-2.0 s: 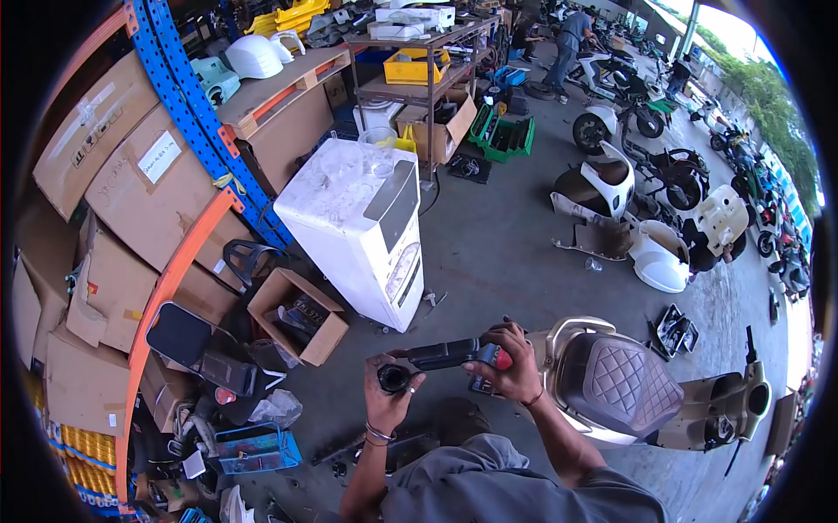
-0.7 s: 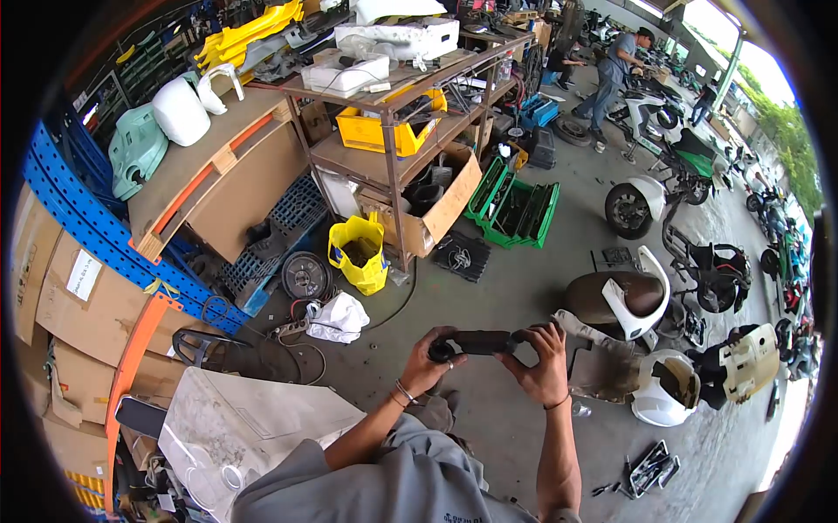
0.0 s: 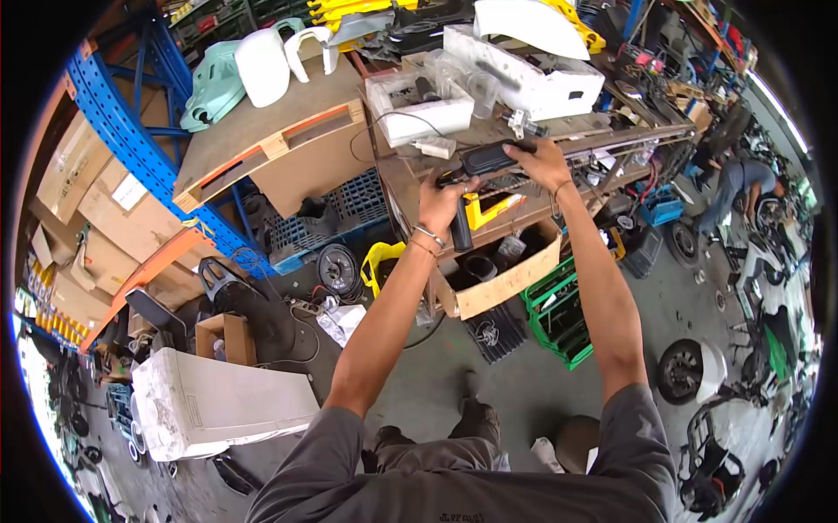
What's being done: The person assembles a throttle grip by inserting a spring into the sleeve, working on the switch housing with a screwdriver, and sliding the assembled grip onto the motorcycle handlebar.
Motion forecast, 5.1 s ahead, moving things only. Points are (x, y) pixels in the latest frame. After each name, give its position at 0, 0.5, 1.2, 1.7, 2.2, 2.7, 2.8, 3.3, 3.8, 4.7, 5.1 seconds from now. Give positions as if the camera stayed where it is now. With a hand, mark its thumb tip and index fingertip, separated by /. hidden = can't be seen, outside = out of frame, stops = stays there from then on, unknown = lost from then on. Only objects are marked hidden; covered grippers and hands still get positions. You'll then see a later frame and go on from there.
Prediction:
black throttle grip sleeve: (460, 220) (466, 189) (357, 497) outside outside outside outside outside outside hidden hidden
black and red cordless power tool: (492, 158) (475, 132) hidden hidden hidden hidden hidden hidden hidden hidden hidden
left hand: (473, 182)/(463, 168) (482, 154)/(461, 135) (377, 490)/(306, 467) outside outside outside outside outside outside unknown
right hand: (505, 149)/(514, 149) (478, 115)/(483, 105) (395, 511)/(401, 517) outside outside outside outside outside unknown

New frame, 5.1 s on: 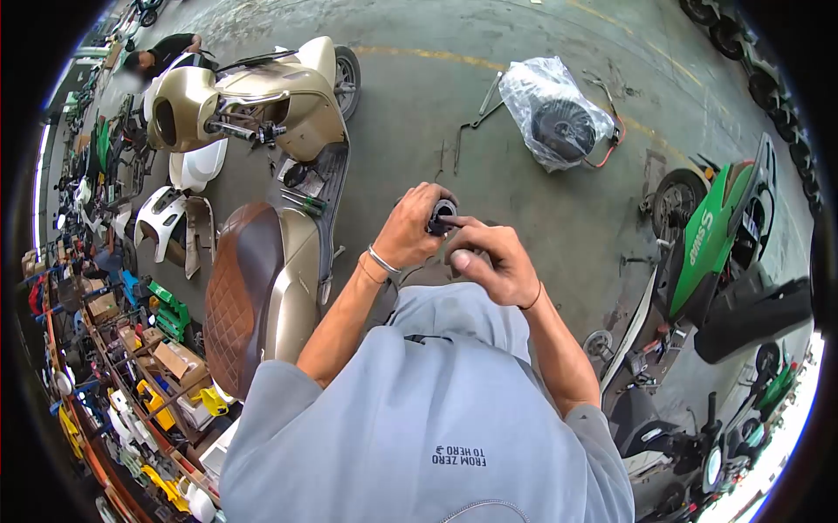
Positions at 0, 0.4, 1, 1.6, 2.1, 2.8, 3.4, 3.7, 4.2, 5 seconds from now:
black throttle grip sleeve: (441, 216) (367, 105) (318, 54) (333, 26) (336, 40) (326, 103) (331, 250) (382, 258) (392, 252) (375, 254)
left hand: (454, 229)/(447, 203) (383, 98)/(365, 95) (331, 44)/(313, 50) (349, 17)/(336, 14) (361, 31)/(347, 15) (314, 94)/(324, 101) (318, 248)/(327, 249) (372, 259)/(379, 259) (384, 249)/(389, 252) (368, 248)/(372, 253)
right hand: (453, 262)/(453, 261) (416, 37)/(417, 66) outside outside outside (342, 50)/(338, 73) (359, 193)/(366, 187) (328, 208)/(336, 205) (362, 201)/(364, 200) (332, 170)/(320, 164)

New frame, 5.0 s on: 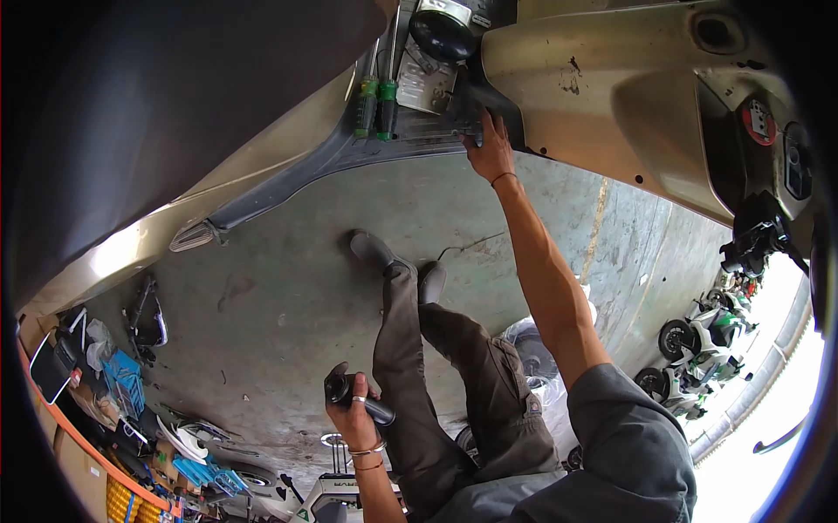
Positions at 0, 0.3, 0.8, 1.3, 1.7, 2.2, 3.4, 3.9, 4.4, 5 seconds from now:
black throttle grip sleeve: (359, 399) (362, 424) outside outside hidden hidden hidden hidden hidden hidden
metal coil spring: (469, 132) (476, 140) (590, 443) outside hidden hidden hidden hidden hidden hidden
left hand: (359, 374)/(345, 365) (387, 400)/(362, 388) outside outside unknown
right hand: (468, 134)/(481, 107) (466, 155)/(474, 132) (605, 473)/(576, 416) unknown

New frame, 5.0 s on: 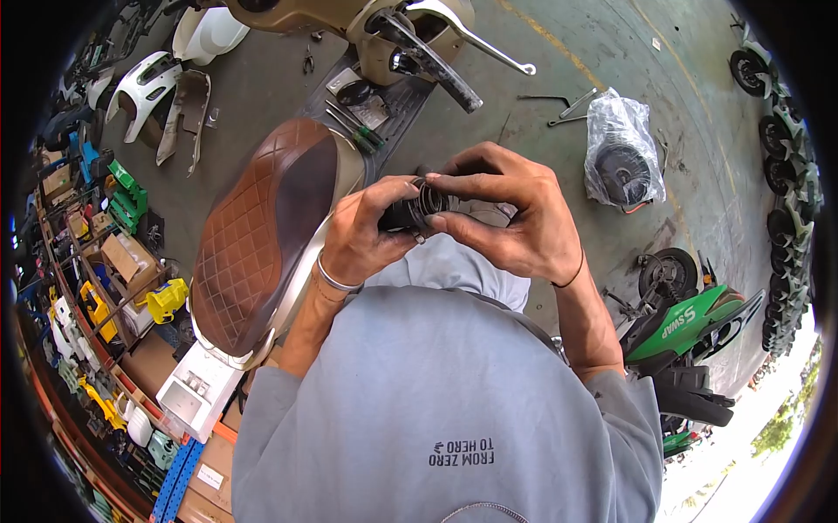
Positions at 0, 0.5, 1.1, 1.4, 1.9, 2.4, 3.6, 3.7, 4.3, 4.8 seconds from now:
black throttle grip sleeve: (407, 209) (412, 221) (412, 204) (443, 176) (534, 187) (540, 191) (479, 198) (476, 196) (470, 188) (486, 198)
metal coil spring: (433, 199) (442, 213) (415, 192) (421, 148) (537, 146) (526, 157) (428, 172) (427, 169) (414, 150) (436, 160)
black throttle switch housing: (403, 63) (403, 63) (403, 63) (403, 63) (431, 75) (461, 90) (387, 139) (385, 140) (359, 129) (375, 141)
left hand: (432, 235)/(409, 182) (436, 246)/(420, 198) (452, 226)/(408, 156) (469, 176)/(443, 135) (403, 120)/(378, 104) (452, 100)/(453, 84) (323, 97)/(394, 131) (318, 98)/(391, 136) (299, 82)/(382, 120) (303, 86)/(377, 121)
right hand: (441, 230)/(431, 184) (446, 238)/(440, 196) (452, 242)/(449, 162) (451, 210)/(452, 159) (537, 197)/(527, 176) (545, 201)/(535, 188) (475, 225)/(486, 180) (472, 223)/(485, 179) (463, 217)/(481, 174) (481, 225)/(500, 184)

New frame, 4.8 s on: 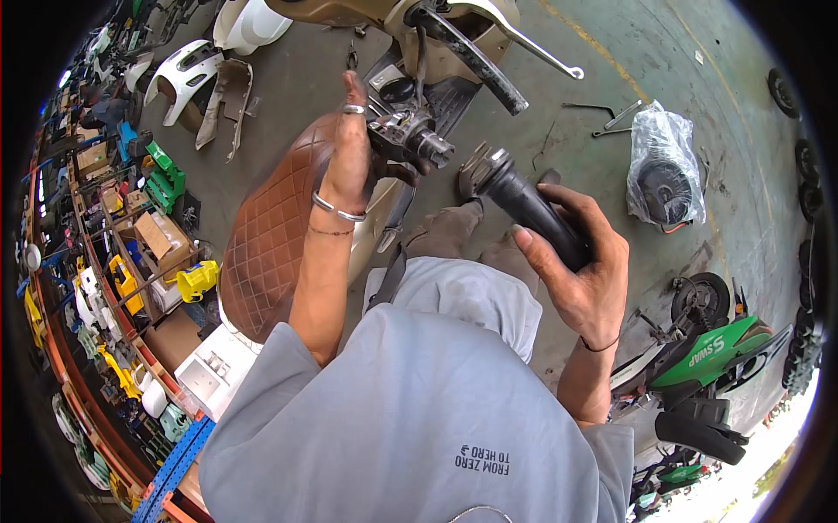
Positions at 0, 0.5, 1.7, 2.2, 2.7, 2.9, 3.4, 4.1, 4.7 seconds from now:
black throttle grip sleeve: (528, 208) (546, 214) (526, 164) (498, 132) (521, 178) (545, 212) (581, 223) (572, 212) (540, 176)
metal coil spring: (477, 162) (501, 165) (451, 108) (457, 119) (463, 130) (500, 166) (566, 175) (538, 191) (515, 160)
black throttle switch housing: (411, 137) (418, 127) (404, 85) (402, 77) (415, 89) (430, 108) (477, 87) hidden hidden
left hand: (336, 76)/(416, 118) (341, 97)/(422, 93) (378, 43)/(394, 103) (377, 35)/(398, 98) (384, 51)/(404, 99) (413, 77)/(421, 92) (482, 144)/(465, 111) (517, 208)/(548, 172) (504, 151)/(506, 143)
right hand: (521, 237)/(544, 194) (538, 241)/(562, 199) (515, 197)/(538, 149) (485, 154)/(510, 130) (516, 197)/(530, 168) (557, 234)/(549, 189) (589, 220)/(576, 159) (538, 233)/(546, 174) (518, 193)/(528, 149)

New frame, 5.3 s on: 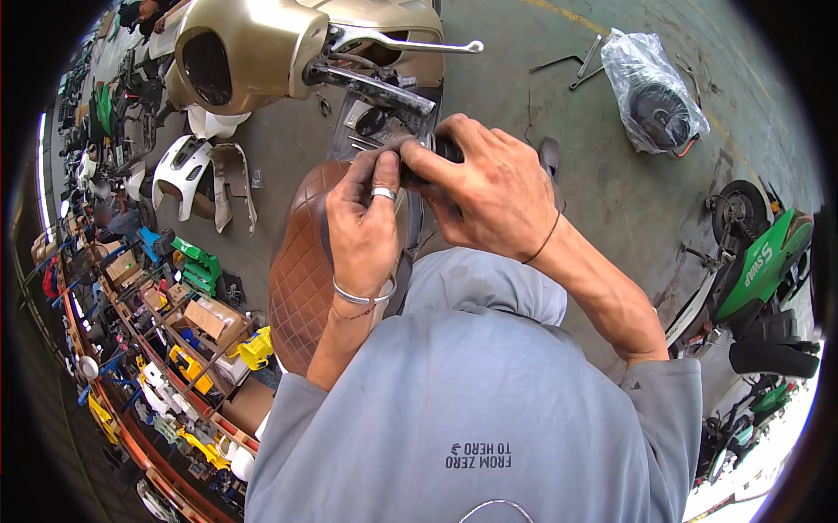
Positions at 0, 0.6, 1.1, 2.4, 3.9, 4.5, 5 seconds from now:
black throttle grip sleeve: (443, 154) (423, 156) (456, 159) (518, 193) (327, 202) (332, 198) (354, 152)
metal coil spring: (405, 162) (403, 155) (416, 154) (476, 155) hidden hidden hidden
black throttle switch housing: hidden hidden hidden (408, 141) (305, 162) (305, 163) (309, 137)
left hand: (390, 153)/(405, 149) (387, 154)/(390, 133) (382, 171)/(373, 127) (392, 123)/(404, 114) (256, 156)/(308, 138) (247, 150)/(313, 142) (269, 153)/(313, 139)
right hand: (430, 184)/(415, 153) (418, 185)/(406, 140) (431, 205)/(441, 144) (526, 184)/(515, 167) (333, 221)/(324, 172) (333, 215)/(328, 165) (349, 159)/(376, 120)

